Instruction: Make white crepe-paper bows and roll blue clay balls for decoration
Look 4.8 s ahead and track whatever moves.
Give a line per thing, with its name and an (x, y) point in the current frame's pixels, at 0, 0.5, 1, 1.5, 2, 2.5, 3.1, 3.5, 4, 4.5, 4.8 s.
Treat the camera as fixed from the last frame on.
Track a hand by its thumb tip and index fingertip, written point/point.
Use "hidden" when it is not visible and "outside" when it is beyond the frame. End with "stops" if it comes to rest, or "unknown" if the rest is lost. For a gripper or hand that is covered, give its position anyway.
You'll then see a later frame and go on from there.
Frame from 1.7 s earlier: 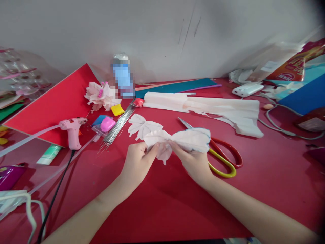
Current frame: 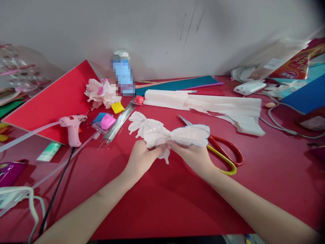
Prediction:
white crepe-paper butterfly bow: (172, 138) (172, 139) (170, 136) (161, 149) (158, 160) (161, 163) stops
left hand: (168, 145)/(167, 145) (170, 149)/(169, 140) (163, 142)/(163, 142) (155, 137)/(159, 139) (159, 159)/(158, 160) (162, 159)/(153, 162) stops
right hand: (169, 140)/(168, 142) (171, 140)/(169, 142) (167, 141)/(168, 140) (170, 137)/(169, 137) (161, 152)/(164, 154) (163, 154)/(167, 157) (164, 151)/(168, 154) (165, 147)/(175, 155) (168, 145)/(179, 152) (171, 142)/(178, 153) (172, 140)/(176, 152)

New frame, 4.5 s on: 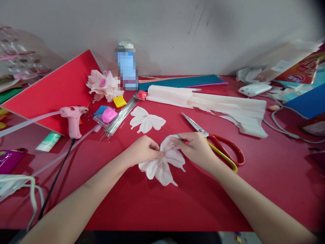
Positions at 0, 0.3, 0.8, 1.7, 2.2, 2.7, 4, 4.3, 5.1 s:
white crepe-paper butterfly bow: (164, 161) (164, 160) (165, 149) (165, 148) (166, 149) (166, 148) (166, 141) (166, 145) (164, 145)
left hand: (165, 155)/(158, 160) (166, 154)/(156, 159) (168, 145)/(161, 151) (166, 143)/(158, 150) (167, 144)/(158, 151) (167, 143)/(157, 150) (166, 138)/(162, 144) (167, 142)/(166, 144) (164, 141)/(162, 146)
right hand: (174, 139)/(181, 150) (175, 136)/(179, 148) (167, 142)/(170, 144) (173, 135)/(174, 141) (176, 133)/(179, 140) (180, 129)/(179, 140) (169, 141)/(169, 143) (167, 143)/(168, 145) (167, 139)/(171, 146)

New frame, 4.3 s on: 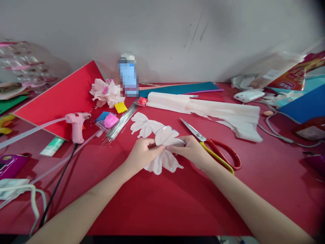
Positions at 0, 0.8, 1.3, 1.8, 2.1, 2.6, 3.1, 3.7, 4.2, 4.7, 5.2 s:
white crepe-paper butterfly bow: (165, 150) (163, 149) (163, 149) (162, 147) (161, 147) (160, 147) (159, 147) (161, 144) (163, 143) (162, 137) (165, 135)
left hand: (165, 147)/(165, 149) (163, 146)/(161, 151) (162, 145)/(158, 151) (160, 144)/(155, 150) (159, 143)/(152, 150) (158, 144)/(152, 150) (159, 145)/(151, 151) (161, 143)/(159, 146) (163, 143)/(161, 144) unknown
right hand: (166, 148)/(167, 149) (166, 144)/(170, 150) (167, 143)/(169, 150) (168, 142)/(170, 149) (169, 142)/(172, 148) (169, 143)/(172, 147) (170, 142)/(168, 140) (173, 133)/(171, 139) (171, 136)/(171, 142) (171, 136)/(170, 136) (173, 139)/(172, 134)

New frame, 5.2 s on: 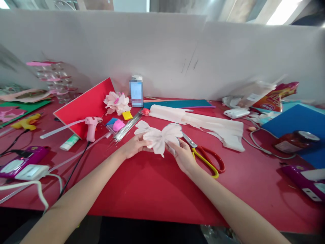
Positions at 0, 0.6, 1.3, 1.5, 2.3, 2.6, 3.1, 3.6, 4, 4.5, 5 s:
white crepe-paper butterfly bow: (162, 138) (163, 141) (162, 140) (162, 140) (168, 139) (185, 129) (171, 132) (170, 133) (173, 130) stops
left hand: (153, 143)/(156, 136) (155, 141)/(154, 133) (151, 136)/(143, 145) (152, 137)/(147, 144) (159, 145)/(156, 136) (137, 128)/(136, 122) (147, 142)/(147, 136) (149, 143)/(145, 140) (148, 140)/(145, 139) (151, 142)/(147, 133) (120, 122)/(119, 121)
right hand: (168, 141)/(168, 138) (167, 142)/(165, 141) (170, 141)/(166, 138) (172, 139)/(166, 137) (173, 138)/(172, 137) (187, 132)/(190, 127) (184, 134)/(187, 130) (182, 144)/(176, 134) (178, 140)/(175, 144) (179, 138)/(175, 138) (181, 140)/(174, 136)

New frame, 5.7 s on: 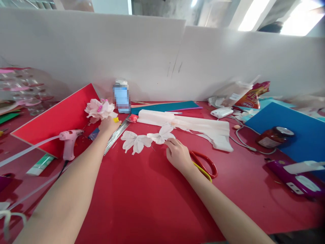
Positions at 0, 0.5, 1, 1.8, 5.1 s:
yellow clay packet: (116, 120) (129, 128) (151, 150) (150, 152) (115, 125)
blue clay packet: (94, 135) (94, 135) (94, 135) (94, 135) (125, 144)
left hand: (121, 122)/(113, 121) (127, 135)/(127, 122) (128, 122)/(131, 121) (122, 120)/(124, 118) (131, 147)/(131, 141)
right hand: (170, 147)/(163, 144) (165, 148)/(161, 138) (154, 150)/(161, 156) (154, 152)/(160, 157) unknown

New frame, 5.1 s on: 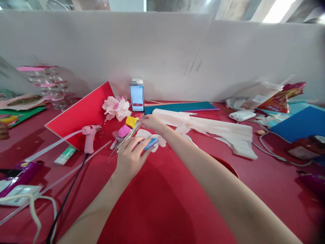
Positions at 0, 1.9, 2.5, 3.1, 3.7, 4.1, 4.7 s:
blue clay packet: (150, 144) (181, 141) (180, 142) (182, 142) (181, 142) (182, 142) (177, 152)
left hand: (150, 147)/(151, 140) (140, 213)/(151, 212) (123, 157)/(115, 162) (104, 144)/(101, 148) (100, 167)/(101, 169) (96, 150)/(104, 149) (164, 157)/(168, 153)

